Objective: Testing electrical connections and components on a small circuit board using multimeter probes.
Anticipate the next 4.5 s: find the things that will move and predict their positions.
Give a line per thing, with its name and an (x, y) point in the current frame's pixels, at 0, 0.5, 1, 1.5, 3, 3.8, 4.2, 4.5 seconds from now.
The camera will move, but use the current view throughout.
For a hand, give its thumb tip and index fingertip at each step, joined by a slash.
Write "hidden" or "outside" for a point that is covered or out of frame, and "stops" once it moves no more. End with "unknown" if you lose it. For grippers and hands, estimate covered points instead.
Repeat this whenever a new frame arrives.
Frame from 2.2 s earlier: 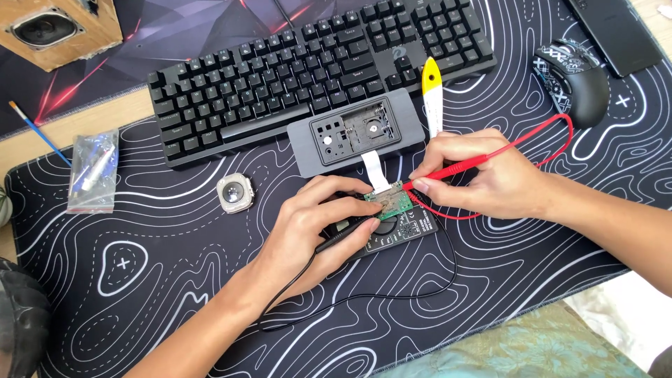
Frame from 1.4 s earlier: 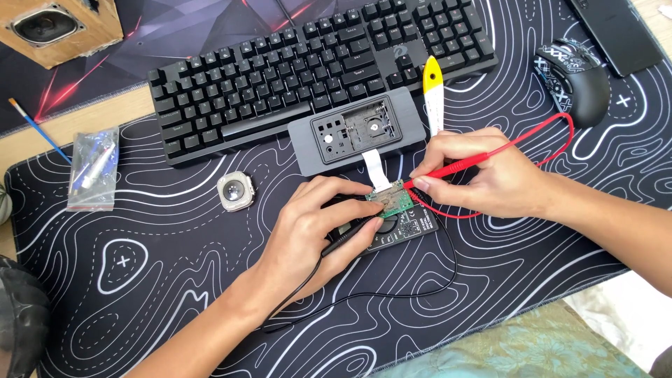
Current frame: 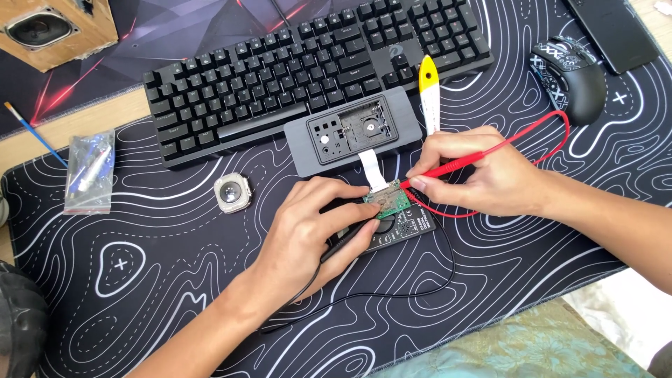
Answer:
right hand: (414, 185)/(410, 180) (413, 184)/(414, 181) (414, 182)/(410, 179) (414, 182)/(411, 178) (420, 172)/(456, 157) (414, 191)/(405, 182) stops

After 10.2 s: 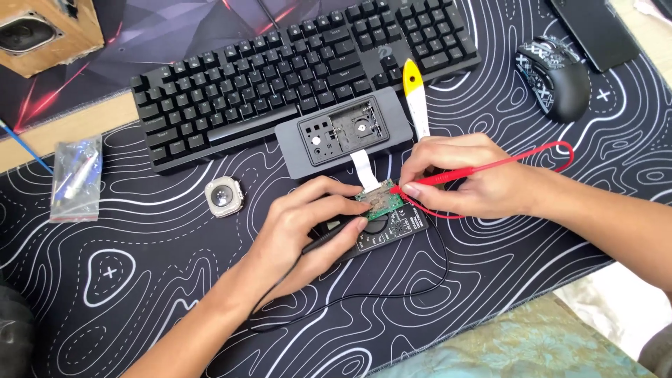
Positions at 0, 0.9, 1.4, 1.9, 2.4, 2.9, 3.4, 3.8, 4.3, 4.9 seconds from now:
red multimeter probe: (438, 178) (437, 179) (438, 178) (438, 178) (438, 178) (439, 179) (440, 88) (412, 76) (438, 171) (432, 190)
right hand: (408, 191)/(405, 186) (410, 188)/(405, 185) (409, 189)/(405, 185) (408, 189)/(406, 184) (407, 189)/(405, 184) (406, 191)/(404, 187) (422, 95)/(401, 91) (391, 78)/(385, 75) (413, 180)/(401, 177) (403, 203)/(397, 195)

